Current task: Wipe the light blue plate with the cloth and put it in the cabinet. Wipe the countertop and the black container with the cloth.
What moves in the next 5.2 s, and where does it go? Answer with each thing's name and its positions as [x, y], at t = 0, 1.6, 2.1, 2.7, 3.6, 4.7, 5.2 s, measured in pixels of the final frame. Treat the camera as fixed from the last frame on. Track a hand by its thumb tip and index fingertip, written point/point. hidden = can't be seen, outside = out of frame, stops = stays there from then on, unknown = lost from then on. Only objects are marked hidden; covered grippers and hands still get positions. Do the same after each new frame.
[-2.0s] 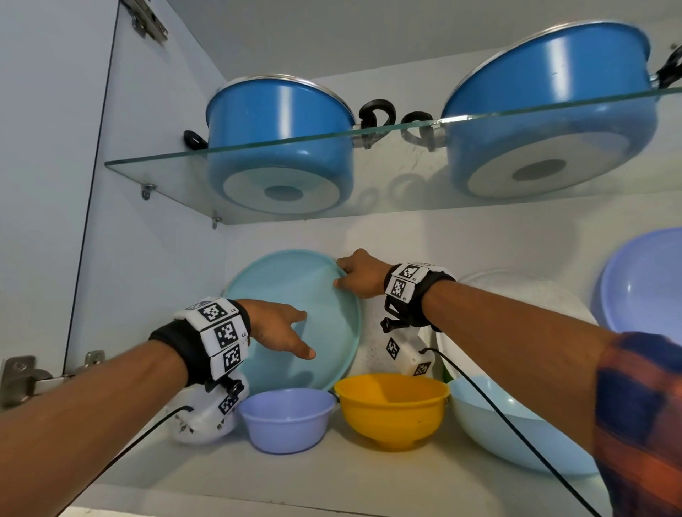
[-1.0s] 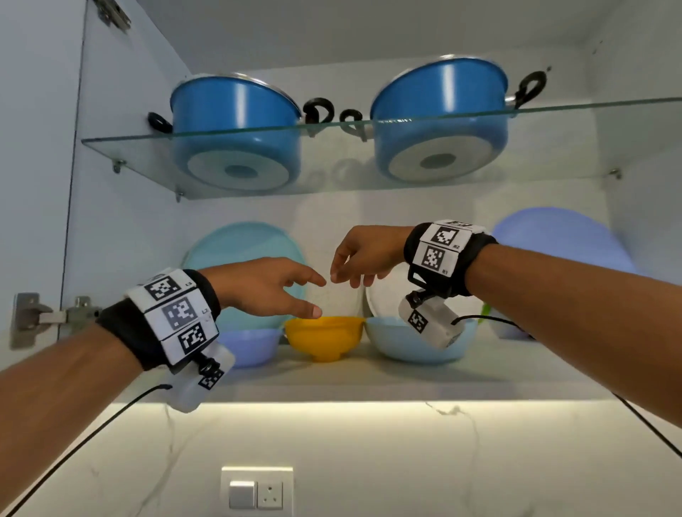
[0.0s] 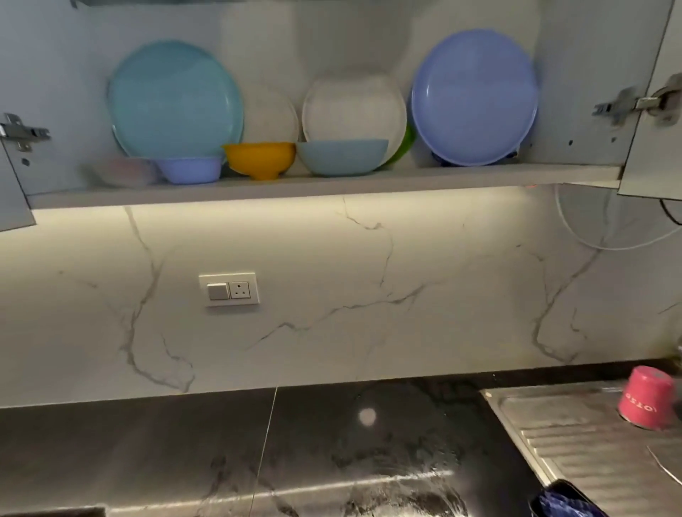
brown cabinet door with WS-15 label: [11, 197] hidden outside [117, 5] [255, 202] hidden hidden
plain brown ribbed cabinet door: [659, 133] hidden outside outside [484, 190] hidden hidden
blue checked cloth: [565, 506] [565, 506] [565, 506] [565, 506] [565, 506] [595, 484] outside

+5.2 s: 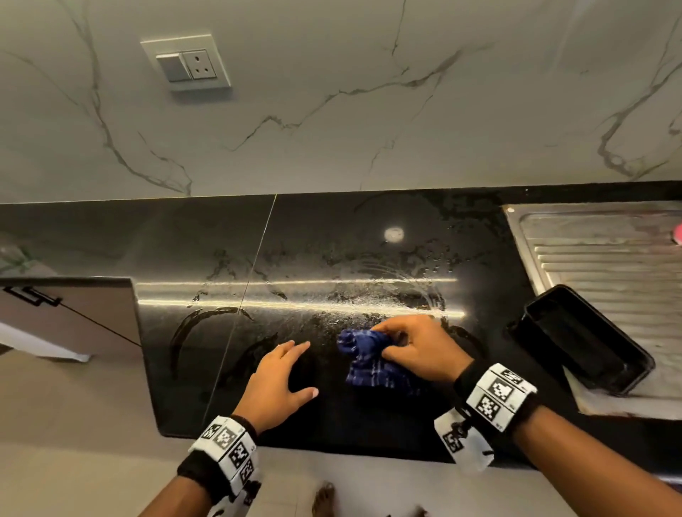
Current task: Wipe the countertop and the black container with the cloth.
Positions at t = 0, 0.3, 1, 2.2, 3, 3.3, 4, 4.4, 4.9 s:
blue checked cloth: [373, 359] [342, 384] [328, 381] [262, 353] [242, 369] [233, 361] [234, 380] [228, 407] [213, 392]
left hand: [317, 389]/[308, 339] [322, 395]/[337, 341] [315, 379]/[324, 375] [265, 410]/[263, 346] [234, 383]/[232, 334] [225, 376]/[225, 327] [224, 389]/[235, 353] [222, 396]/[229, 384] [211, 398]/[220, 371]
right hand: [385, 352]/[369, 340] [366, 390]/[360, 344] [363, 368]/[354, 353] [312, 346]/[303, 324] [300, 375]/[293, 356] [274, 352]/[270, 327] [257, 363]/[254, 336] [243, 395]/[262, 396] [230, 428]/[228, 381]

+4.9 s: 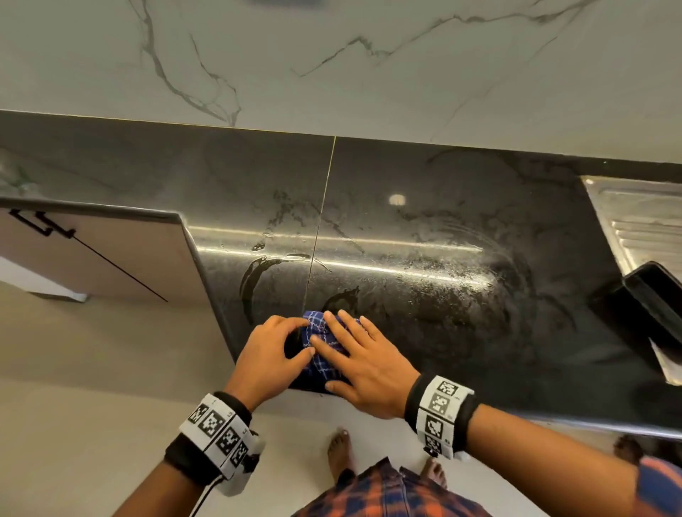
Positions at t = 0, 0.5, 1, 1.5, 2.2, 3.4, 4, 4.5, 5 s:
blue checked cloth: [322, 343] [301, 329] [292, 352] [256, 312] [264, 316] [275, 363] [276, 234] [308, 149] [336, 146]
left hand: [312, 348]/[309, 321] [260, 357]/[240, 302] [261, 361]/[242, 307] [210, 313]/[207, 271] [205, 298]/[216, 256] [229, 284]/[234, 246] [306, 286]/[298, 253] [322, 258]/[315, 220] [328, 262]/[323, 215]
right hand: [328, 380]/[318, 332] [312, 353]/[297, 319] [317, 381]/[287, 353] [277, 332]/[256, 317] [283, 342]/[258, 320] [311, 362]/[272, 363] [301, 233]/[269, 229] [316, 164]/[300, 145] [350, 156]/[331, 137]

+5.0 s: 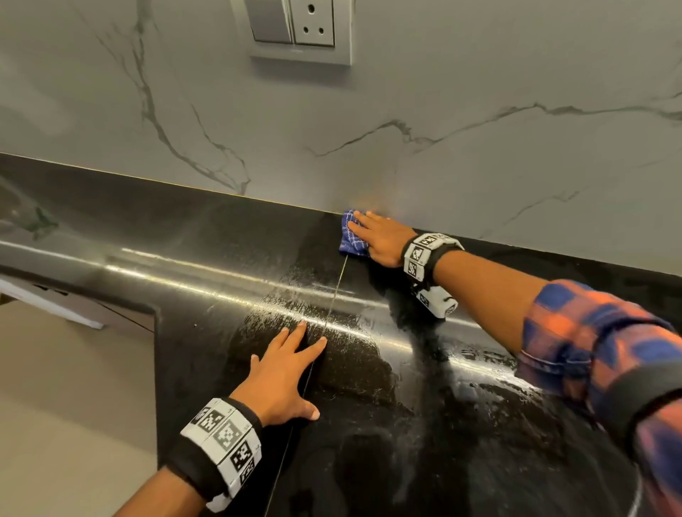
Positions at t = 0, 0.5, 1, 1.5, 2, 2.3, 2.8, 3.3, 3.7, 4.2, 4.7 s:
blue checked cloth: [356, 233] [405, 283] [451, 284] [580, 264] [386, 241] [473, 256] [679, 331] [404, 281] [522, 315] [618, 361] [336, 362]
left hand: [319, 414]/[325, 336] [353, 368]/[340, 304] [351, 372]/[352, 293] [350, 372]/[361, 289] [353, 374]/[362, 288] [354, 374]/[363, 289] [351, 373]/[361, 289] [353, 374]/[358, 287] [352, 372]/[348, 289] [352, 372]/[346, 293] [301, 456]/[284, 366]
right hand: [372, 248]/[352, 221] [426, 299]/[400, 265] [470, 303]/[452, 268] [547, 276]/[587, 260] [383, 265]/[381, 233] [477, 274]/[473, 240] [645, 351]/outside [389, 302]/[405, 286] [522, 331]/[526, 310] [585, 377]/[599, 373] [346, 388]/[343, 357]

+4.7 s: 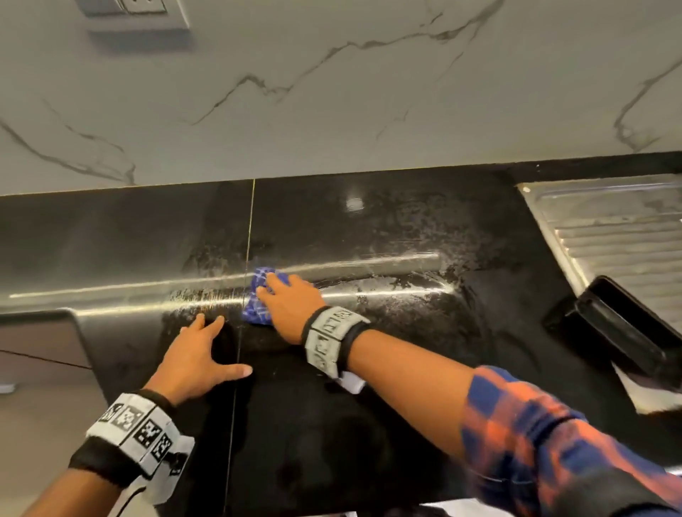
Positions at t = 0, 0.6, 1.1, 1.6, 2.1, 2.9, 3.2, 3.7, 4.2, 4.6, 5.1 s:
blue checked cloth: [263, 295] [518, 248] [276, 342] [501, 317] [267, 420] [323, 495] [442, 343] [486, 398] [517, 454] [509, 411] [585, 411]
left hand: [252, 371]/[219, 314] [252, 400]/[235, 323] [246, 405]/[228, 327] [239, 491]/[226, 395] [221, 504]/[213, 408] [211, 510]/[216, 417] [265, 500]/[247, 426] [355, 475]/[337, 405] [405, 468]/[394, 395] [405, 474]/[395, 396] [450, 424]/[436, 377]
right hand: [276, 311]/[269, 291] [502, 264]/[502, 254] [280, 368]/[271, 331] [504, 343]/[512, 310] [281, 471]/[261, 420] outside/[314, 498] [449, 374]/[440, 333] [511, 435]/[484, 393] [548, 500]/[512, 448] [536, 446]/[498, 406] [590, 441]/[580, 398]

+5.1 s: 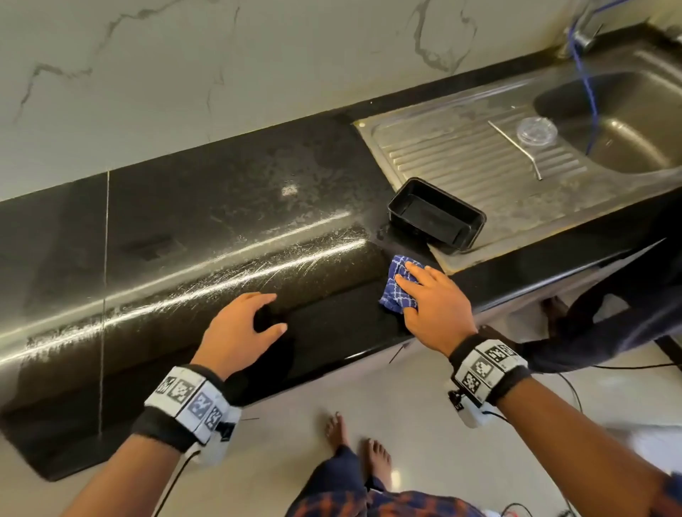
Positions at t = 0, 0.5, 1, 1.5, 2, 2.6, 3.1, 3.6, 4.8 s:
blue checked cloth: [403, 285] [401, 285] [402, 284] [394, 261] [392, 248] [352, 205] [351, 148] [350, 171] [136, 234]
black rectangular container: [436, 215] [436, 215] [438, 213] [336, 189] [310, 220] [313, 218] [306, 208] [288, 195] [161, 263]
left hand: [285, 323]/[276, 292] [343, 251]/[338, 233] [400, 237]/[403, 217] [318, 212]/[305, 207] [288, 256]/[278, 248] [292, 248]/[279, 237] [282, 239]/[271, 229] [271, 224]/[257, 219] [142, 307]/[124, 298]
right hand: [407, 306]/[401, 277] [406, 304]/[401, 290] [413, 309]/[404, 295] [416, 276]/[386, 261] [420, 250]/[382, 246] [375, 208]/[346, 208] [368, 152]/[344, 148] [371, 177]/[342, 159] [150, 249]/[123, 237]

